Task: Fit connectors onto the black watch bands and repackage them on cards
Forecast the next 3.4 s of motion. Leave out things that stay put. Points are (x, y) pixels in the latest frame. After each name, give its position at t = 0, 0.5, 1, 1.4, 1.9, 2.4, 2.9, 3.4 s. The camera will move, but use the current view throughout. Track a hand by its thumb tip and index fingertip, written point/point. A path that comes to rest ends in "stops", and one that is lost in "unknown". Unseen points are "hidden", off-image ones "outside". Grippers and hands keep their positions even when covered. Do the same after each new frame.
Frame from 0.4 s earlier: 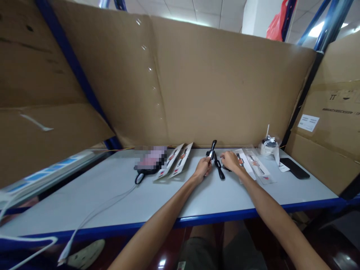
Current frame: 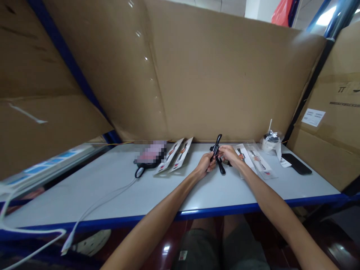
small clear connector bag: hidden hidden hidden (220, 154) (229, 144) (228, 149) (227, 152) (225, 156)
right hand: (218, 150)/(217, 153) (218, 150)/(218, 152) (220, 150)/(219, 151) (218, 150)/(219, 152) (231, 143)/(231, 145) (230, 148)/(229, 146) (230, 151)/(229, 149) (228, 154)/(225, 154)

